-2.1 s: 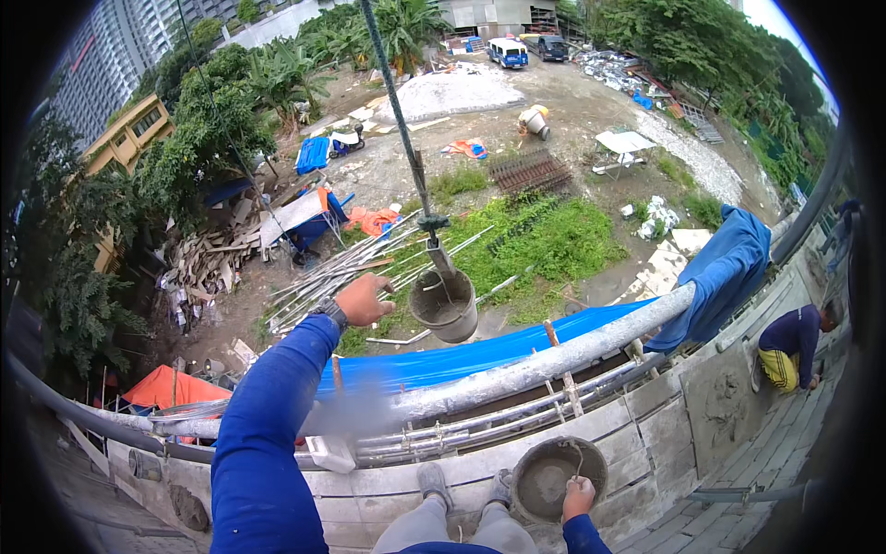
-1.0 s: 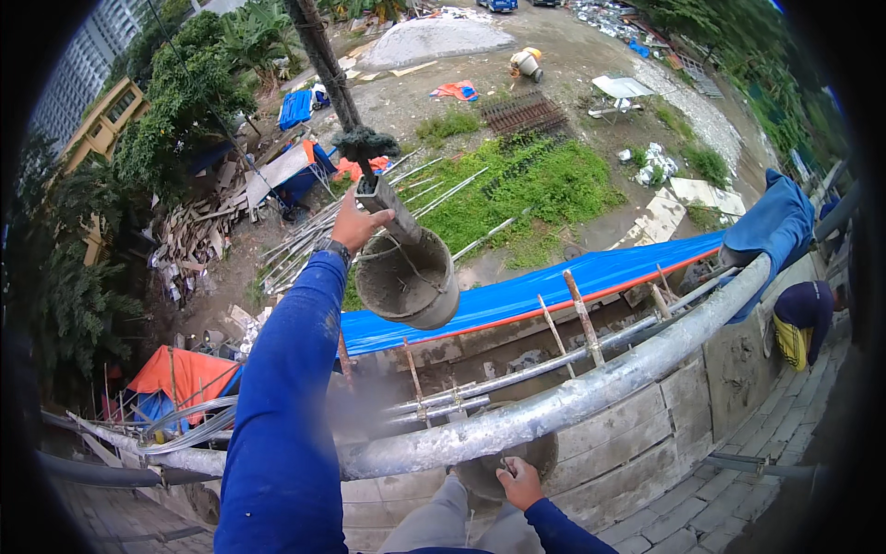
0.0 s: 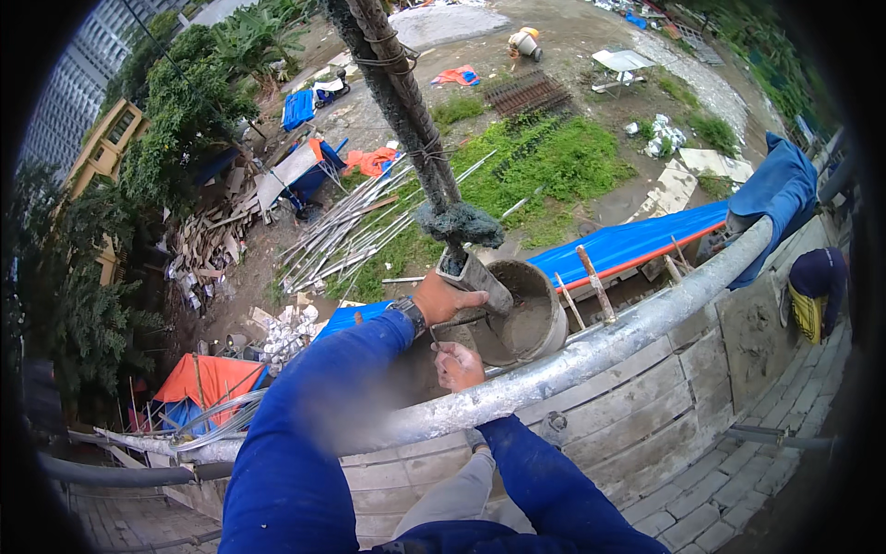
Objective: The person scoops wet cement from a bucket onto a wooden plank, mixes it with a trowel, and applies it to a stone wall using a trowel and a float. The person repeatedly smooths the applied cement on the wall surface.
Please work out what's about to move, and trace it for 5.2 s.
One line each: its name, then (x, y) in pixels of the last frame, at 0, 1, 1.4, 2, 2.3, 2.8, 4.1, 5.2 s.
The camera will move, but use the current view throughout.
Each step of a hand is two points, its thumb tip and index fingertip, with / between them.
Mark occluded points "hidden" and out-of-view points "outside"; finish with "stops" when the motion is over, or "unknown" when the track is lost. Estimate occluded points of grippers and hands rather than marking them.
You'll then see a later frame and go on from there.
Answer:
grey cement-coated bucket: (422, 368) (416, 357) (435, 334) (438, 329) (438, 329) (438, 329) hidden hidden
white cement-stained bucket: (518, 314) (506, 321) (509, 290) (489, 276) (489, 276) (489, 276) hidden hidden
metal hoist hook on a rope: (473, 278) (451, 288) (456, 269) (459, 273) (459, 273) (459, 273) hidden hidden
left hand: (484, 297)/(478, 285) (450, 303)/(446, 276) (445, 289)/(447, 261) (384, 275)/(373, 264) (216, 473)/(207, 453) outside outside outside
right hand: (440, 357)/(433, 350) (430, 339)/(438, 326) (501, 405)/(496, 401) (596, 430)/(596, 430) (590, 383)/(589, 384) (432, 430)/(434, 426) (245, 533)/(246, 528) (176, 472)/(178, 471)

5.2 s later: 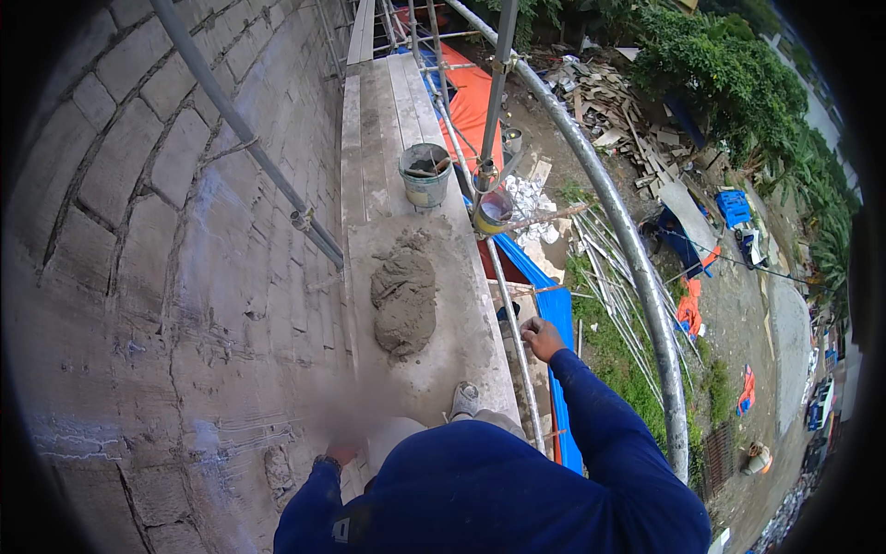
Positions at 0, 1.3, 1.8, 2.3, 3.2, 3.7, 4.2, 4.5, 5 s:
green-rimmed water bucket: (425, 175) (436, 164) (429, 164) (441, 195) (442, 213) (438, 206) stops
orange plastering float: hidden (427, 172) (422, 177) (433, 214) (420, 223) (385, 253) (380, 307) (393, 305) (386, 270)
pointed trowel with wooden handle: (438, 165) (438, 165) hidden hidden (459, 218) (455, 196) (459, 194) (402, 302) (423, 247)
left hand: (355, 439)/(355, 438) (404, 323)/(407, 323) (382, 343)/(383, 353) (380, 291)/(378, 295) (434, 202)/(433, 208) (381, 247)/(376, 248) (381, 283)/(381, 281) (380, 288)/(383, 286) (373, 252)/(369, 248)
right hand: (526, 331)/(527, 331) (445, 157)/(453, 151) (430, 155)/(431, 159) (449, 191)/(449, 197) (457, 221)/(457, 217) (469, 200)/(468, 194) (466, 241)/(470, 225) (426, 326)/(424, 311) (435, 272)/(438, 265)

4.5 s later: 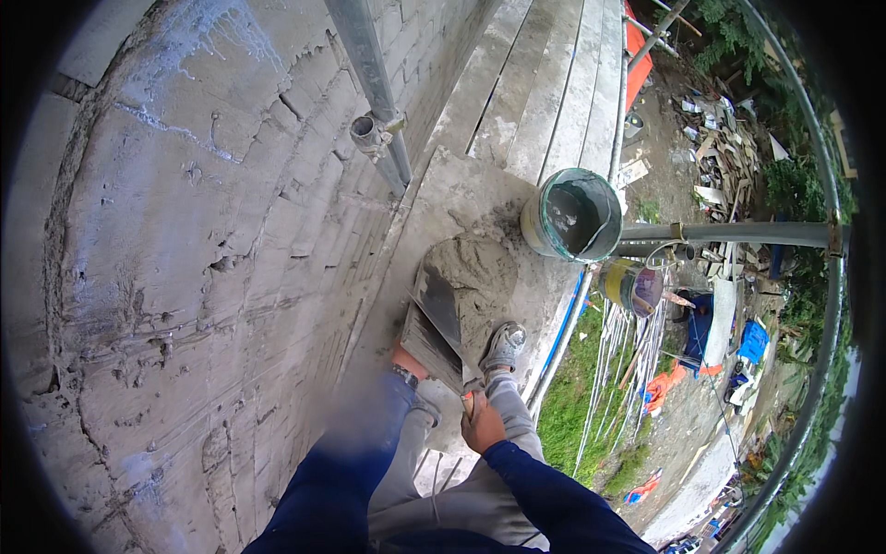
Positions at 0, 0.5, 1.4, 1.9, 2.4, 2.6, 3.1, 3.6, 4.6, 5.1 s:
orange plastering float: (435, 330) (449, 242) (453, 208) stops
pointed trowel with wooden handle: (450, 346) (523, 271) (392, 343) (398, 369) (397, 345) (404, 350) (431, 330) (401, 353) (410, 312) (378, 314)
teal sponge: hidden hidden hidden hidden (571, 231) (539, 304) (482, 366) (442, 343) (448, 337) (454, 325)
left hand: (434, 327)/(438, 316) (448, 225)/(446, 212) (420, 394)/(416, 397) (421, 416)/(420, 421) (405, 394)/(396, 390) (415, 393)/(404, 382) (445, 362)/(437, 351) (385, 397)/(379, 382) (393, 339)/(386, 333) (371, 344)/(366, 348)
right hand: (465, 416)/(474, 392) (519, 336)/(528, 321) (558, 220)/(559, 213) (537, 223)/(539, 217) (583, 214)/(565, 209) (558, 288)/(533, 277) (488, 354)/(481, 352) (441, 333)/(434, 319) (443, 323)/(448, 317) (452, 312)/(454, 308)

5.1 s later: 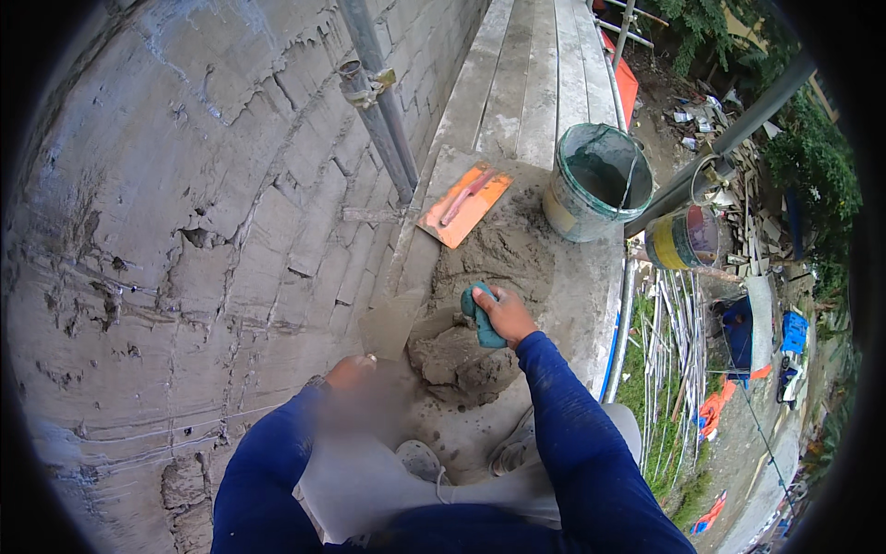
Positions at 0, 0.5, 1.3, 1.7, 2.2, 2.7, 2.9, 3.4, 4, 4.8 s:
pointed trowel with wooden handle: (388, 327) (438, 313) (489, 354) (497, 384) (461, 313) (469, 335) (457, 340) (452, 335) (434, 361) (365, 304)
teal sponge: (483, 314) (503, 319) (536, 320) (546, 321) (545, 309) (528, 315) (520, 303) (486, 320) (477, 367) (545, 256)
left hand: (381, 364)/(376, 371) (434, 361)/(425, 352) (504, 385)/(502, 383) (509, 402)/(507, 407) (464, 364)/(458, 353) (460, 369)/(452, 349) (448, 387)/(444, 368) (445, 396)/(435, 376) (411, 407)/(412, 394) (360, 366)/(356, 362)
right hand: (477, 292)/(480, 296) (496, 296)/(498, 300) (521, 306)/(526, 300) (536, 310)/(543, 307) (536, 297)/(541, 287) (521, 304)/(531, 289) (510, 283)/(515, 278) (469, 305)/(480, 303) (452, 355)/(474, 353) (539, 234)/(543, 240)

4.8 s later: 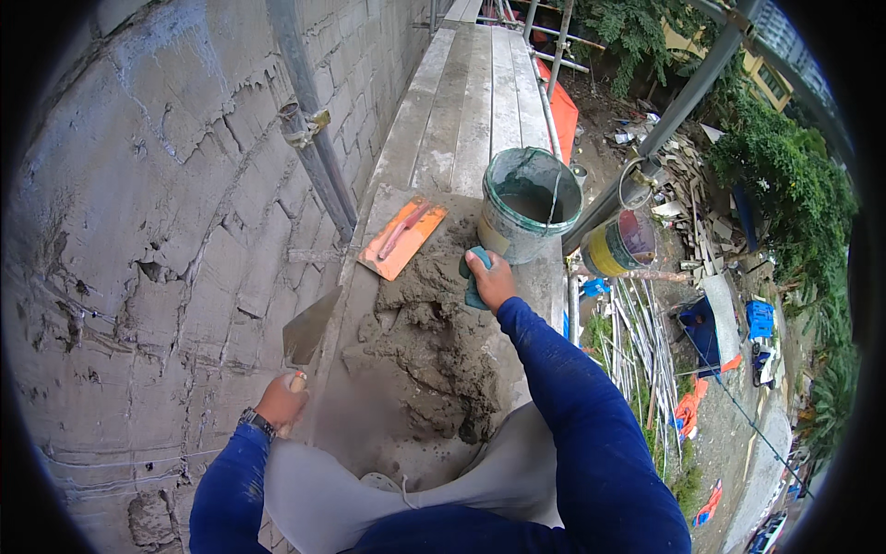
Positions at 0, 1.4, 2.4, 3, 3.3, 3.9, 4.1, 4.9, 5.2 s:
green-rimmed water bucket: (529, 204) (529, 203) (550, 254) stops
pointed trowel with wooden handle: (309, 335) (332, 380) (337, 364) (317, 399) (317, 393) (328, 368) (327, 356) (386, 405) (345, 380)
teal sponge: (478, 277) (549, 199) (611, 258) (529, 242) (536, 287) (605, 239) (629, 245) (405, 378) (373, 403)
left hand: (308, 396)/(305, 393) (352, 439)/(348, 432) (352, 425)/(348, 417) (347, 463)/(343, 456) (353, 459)/(348, 452) (353, 421)/(347, 414) (341, 400)/(336, 398) (398, 458)/(391, 448) (371, 417)/(365, 408)
right hand: (469, 256)/(475, 263) (551, 174)/(548, 169) (624, 246)/(618, 238) (531, 252)/(533, 233) (535, 300)/(523, 288) (614, 224)/(599, 222) (641, 233)/(622, 222) (390, 361)/(393, 360) (355, 380)/(365, 385)

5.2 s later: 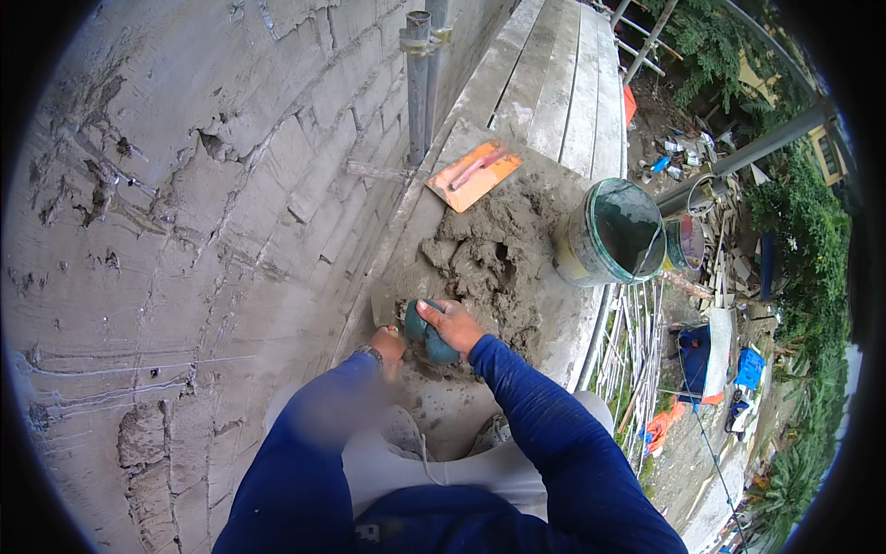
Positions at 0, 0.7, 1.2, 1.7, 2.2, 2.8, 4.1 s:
pointed trowel with wooden handle: (386, 305) (457, 331) (438, 301) (488, 254) (540, 391) (520, 370) (520, 370)
teal sponge: (429, 331) (474, 344) (622, 211) hidden hidden hidden hidden
left hand: (407, 347)/(399, 337) (477, 377)/(467, 367) (438, 375)/(436, 359) (488, 325)/(490, 312) (535, 336)/(534, 321) (489, 315)/(490, 305) (480, 298)/(480, 291)
right hand: (420, 304)/(421, 311) (467, 322)/(470, 333) (617, 210)/(629, 203) (496, 329)/(477, 338) (506, 421)/(506, 424) (506, 382)/(510, 388) (548, 407)/(545, 399)

